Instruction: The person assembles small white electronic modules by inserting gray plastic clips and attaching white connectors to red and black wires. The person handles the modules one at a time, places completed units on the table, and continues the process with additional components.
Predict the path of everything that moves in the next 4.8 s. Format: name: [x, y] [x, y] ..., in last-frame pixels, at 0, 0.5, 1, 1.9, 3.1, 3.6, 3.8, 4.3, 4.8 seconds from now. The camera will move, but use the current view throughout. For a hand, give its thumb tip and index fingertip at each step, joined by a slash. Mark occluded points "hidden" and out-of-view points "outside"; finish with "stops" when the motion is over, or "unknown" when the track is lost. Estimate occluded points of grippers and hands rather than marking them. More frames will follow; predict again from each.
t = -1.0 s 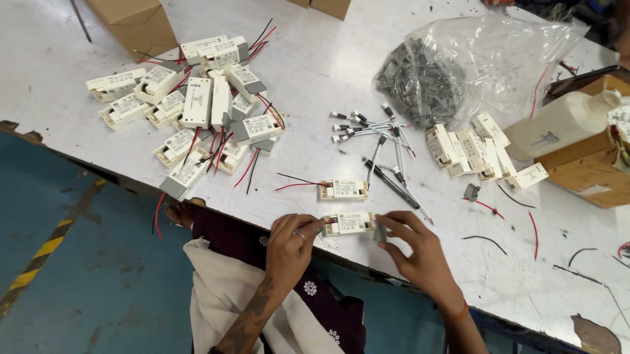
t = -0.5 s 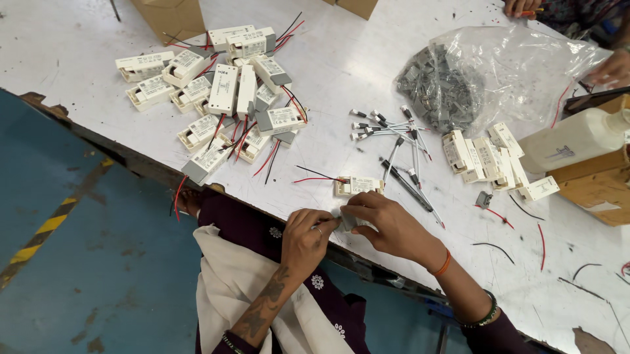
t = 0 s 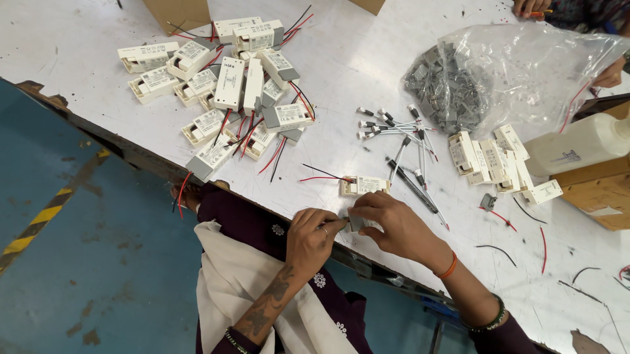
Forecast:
white electronic module with red and black wires: [358, 222] [357, 223] [358, 222] [354, 235] [256, 16] stops
white electronic module with red and black wires: [364, 187] [364, 187] [364, 187] [364, 187] [364, 187] [364, 189] [360, 197] [361, 212] [363, 218]
gray plastic clip: [352, 224] [351, 227] [353, 225] hidden [277, 15] stops
gray plastic clip: [488, 202] [488, 202] [488, 202] [488, 202] [480, 200] [429, 227] [418, 241] [406, 244] [392, 232]
left hand: [337, 225]/[343, 221] [338, 229]/[344, 226] [334, 228]/[340, 226] [349, 250]/[355, 216] [288, 163]/[291, 149] [344, 202]/[350, 177] [338, 208]/[346, 186] [343, 222]/[348, 200] [327, 218]/[333, 210]
right hand: [363, 234]/[352, 214] [360, 237]/[354, 220] [355, 238]/[349, 213] [344, 242]/[348, 224] [470, 203]/[482, 190] [415, 231]/[427, 215] [399, 247]/[413, 227] [395, 256]/[411, 232] [382, 245]/[388, 217]

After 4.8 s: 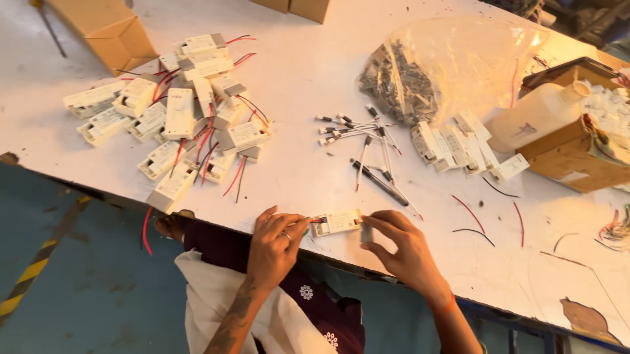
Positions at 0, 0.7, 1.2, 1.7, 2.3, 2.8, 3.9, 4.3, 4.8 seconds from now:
white electronic module with red and black wires: [336, 223] [335, 219] [334, 222] [340, 226] [333, 242] [310, 191] [249, 75] stops
gray plastic clip: [366, 232] [320, 230] [319, 229] [327, 231] hidden hidden [269, 70] stops
left hand: [303, 229]/[308, 220] [313, 225]/[317, 223] [316, 233]/[319, 232] [313, 232]/[312, 228] [331, 261]/[336, 224] [295, 203]/[286, 183] [248, 157]/[212, 122] [253, 157]/[214, 125] [251, 155]/[219, 127]
right hand: [361, 246]/[362, 218] [332, 236]/[325, 216] [337, 240]/[332, 218] [322, 243]/[331, 213] [318, 250]/[325, 230] [353, 231]/[364, 211] [337, 242]/[343, 236] [340, 238]/[345, 234] [345, 235]/[348, 229]

